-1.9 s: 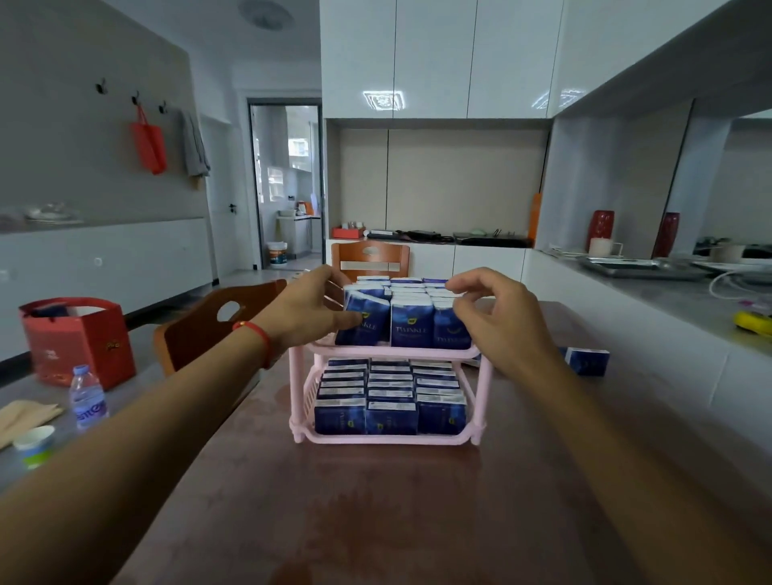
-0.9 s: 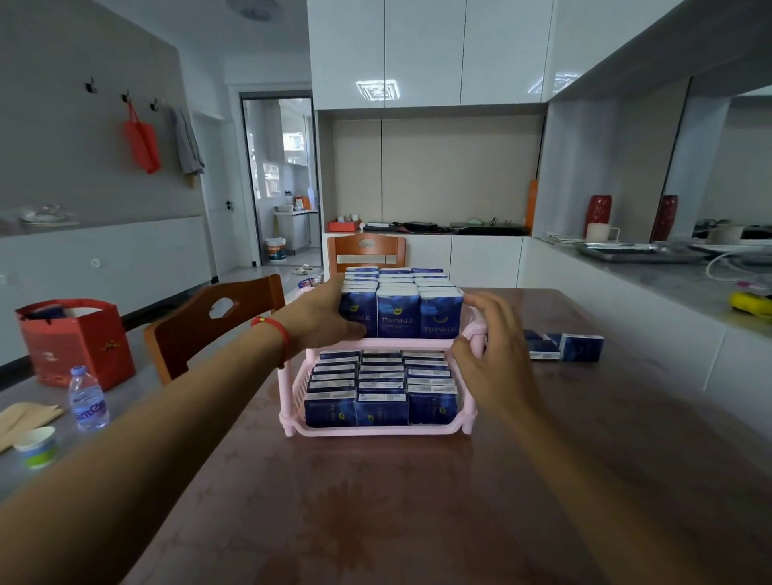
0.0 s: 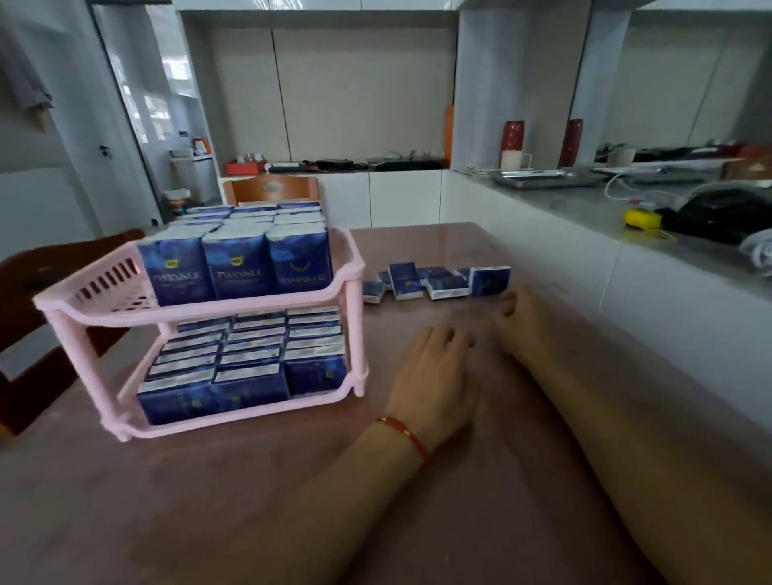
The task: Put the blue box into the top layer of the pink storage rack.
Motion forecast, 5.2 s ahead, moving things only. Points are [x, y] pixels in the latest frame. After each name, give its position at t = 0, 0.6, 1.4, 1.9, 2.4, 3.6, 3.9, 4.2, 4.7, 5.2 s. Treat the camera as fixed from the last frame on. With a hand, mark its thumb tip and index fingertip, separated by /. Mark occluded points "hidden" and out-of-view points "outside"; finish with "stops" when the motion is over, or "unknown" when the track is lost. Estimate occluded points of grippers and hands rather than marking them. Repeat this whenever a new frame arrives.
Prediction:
blue tissue pack: [489, 281] [494, 284] [431, 341] [435, 352] [102, 392] [120, 204] [122, 212] [120, 211] hidden hidden
blue tissue pack: [446, 287] [446, 287] [455, 310] [487, 341] [228, 370] [143, 242] [143, 251] [139, 251] stops
left hand: [470, 378]/[474, 343] [463, 355]/[451, 317] [438, 337]/[420, 303] [436, 325]/[442, 306] [230, 349]/[221, 295] [139, 225]/[160, 209] [148, 241]/[163, 211] [153, 255]/[160, 210] [120, 220]/[122, 166] [432, 381]/[455, 356]
right hand: [498, 314]/[501, 302] [496, 274]/[507, 274] [451, 319]/[449, 309] [471, 335]/[481, 296] [186, 402]/[219, 296] [177, 255]/[205, 214] [175, 256]/[209, 215] [167, 249]/[204, 209] [202, 235]/[223, 202] [472, 307]/[475, 311]

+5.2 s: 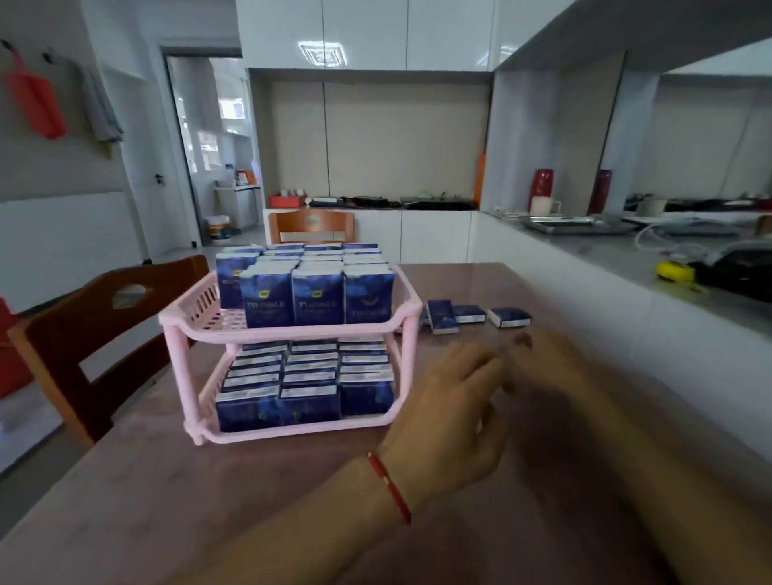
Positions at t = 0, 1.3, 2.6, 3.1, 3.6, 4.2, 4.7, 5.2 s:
blue tissue pack: [508, 317] [491, 386] [486, 380] [368, 393] [226, 345] [209, 227] hidden hidden
blue tissue pack: [468, 314] [468, 314] [536, 388] [438, 403] [222, 400] [199, 260] [228, 293] [231, 293]
left hand: [485, 410]/[507, 389] [491, 375]/[484, 345] [506, 422]/[496, 344] [364, 446]/[345, 325] [186, 357]/[230, 304] [194, 247]/[210, 223] [223, 283]/[239, 249] [236, 290]/[246, 245]
right hand: [512, 347]/[514, 351] [509, 386]/[482, 348] [519, 391]/[535, 358] [411, 409]/[418, 351] [181, 428]/[214, 366] [317, 263]/[313, 258] [356, 266]/[358, 254] [382, 331]/[405, 289]

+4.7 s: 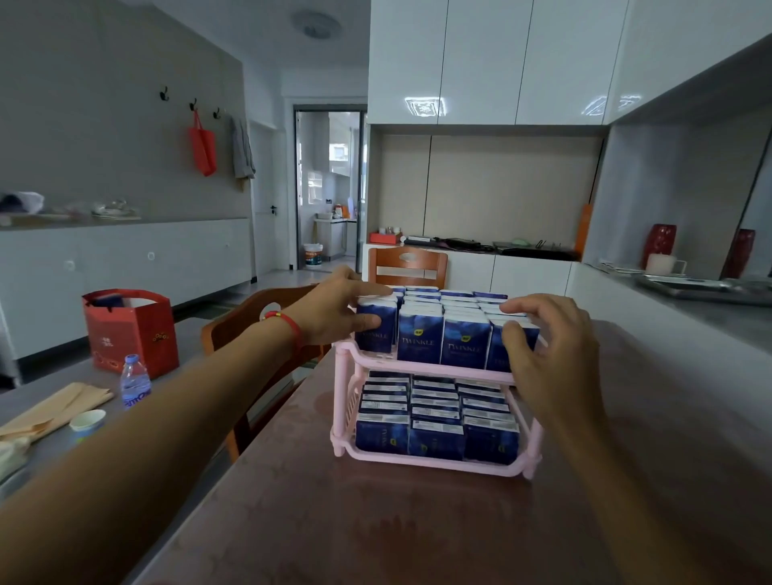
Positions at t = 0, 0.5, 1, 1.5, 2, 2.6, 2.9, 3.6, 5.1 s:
pair of blue tissue packs: [560, 375] [560, 375] [560, 375] [560, 375] [560, 375] [560, 386] [639, 457] [485, 474] [376, 328]
left hand: [376, 316]/[389, 288] [387, 323]/[397, 285] [384, 329]/[384, 290] [378, 305]/[381, 270] [597, 505]/[618, 470] [581, 500]/[603, 464] [619, 487]/[602, 459] [449, 442]/[449, 408] [357, 315]/[365, 298]
right hand: [514, 319]/[510, 308] [520, 382]/[547, 345] [529, 388]/[563, 352] [600, 384]/[606, 365] [568, 411]/[577, 392] [550, 398]/[553, 380] [621, 473]/[613, 429] [489, 481]/[490, 410] [380, 325]/[383, 287]

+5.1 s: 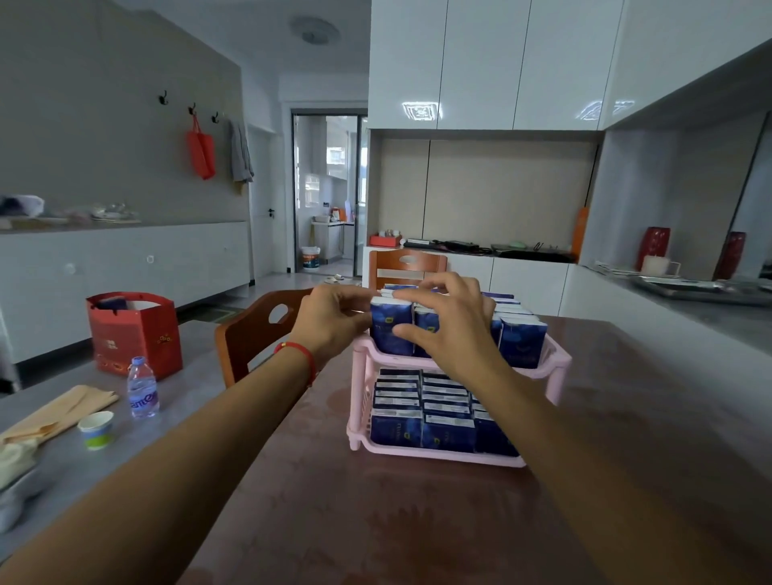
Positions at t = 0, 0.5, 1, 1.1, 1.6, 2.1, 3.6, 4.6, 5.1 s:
pink two-tier storage rack: [444, 380] [444, 380] [444, 380] [444, 380] [444, 380] [444, 380] [444, 380] [444, 380] [426, 363]
blue tissue pack: hidden hidden hidden hidden hidden [550, 380] [451, 342] stops
left hand: [372, 314]/[379, 298] [395, 330]/[397, 293] [398, 331]/[397, 295] [402, 334]/[396, 292] [595, 528]/[613, 493] [554, 489]/[574, 458] [399, 361]/[408, 305] [373, 395]/[338, 353] [347, 398]/[341, 385]
right hand: [396, 323]/[398, 287] [409, 337]/[415, 287] [429, 332]/[425, 297] [465, 329]/[456, 301] [592, 438]/[587, 415] [526, 386]/[530, 383] [441, 328]/[429, 295] [546, 378]/[572, 350] [503, 421]/[505, 413]

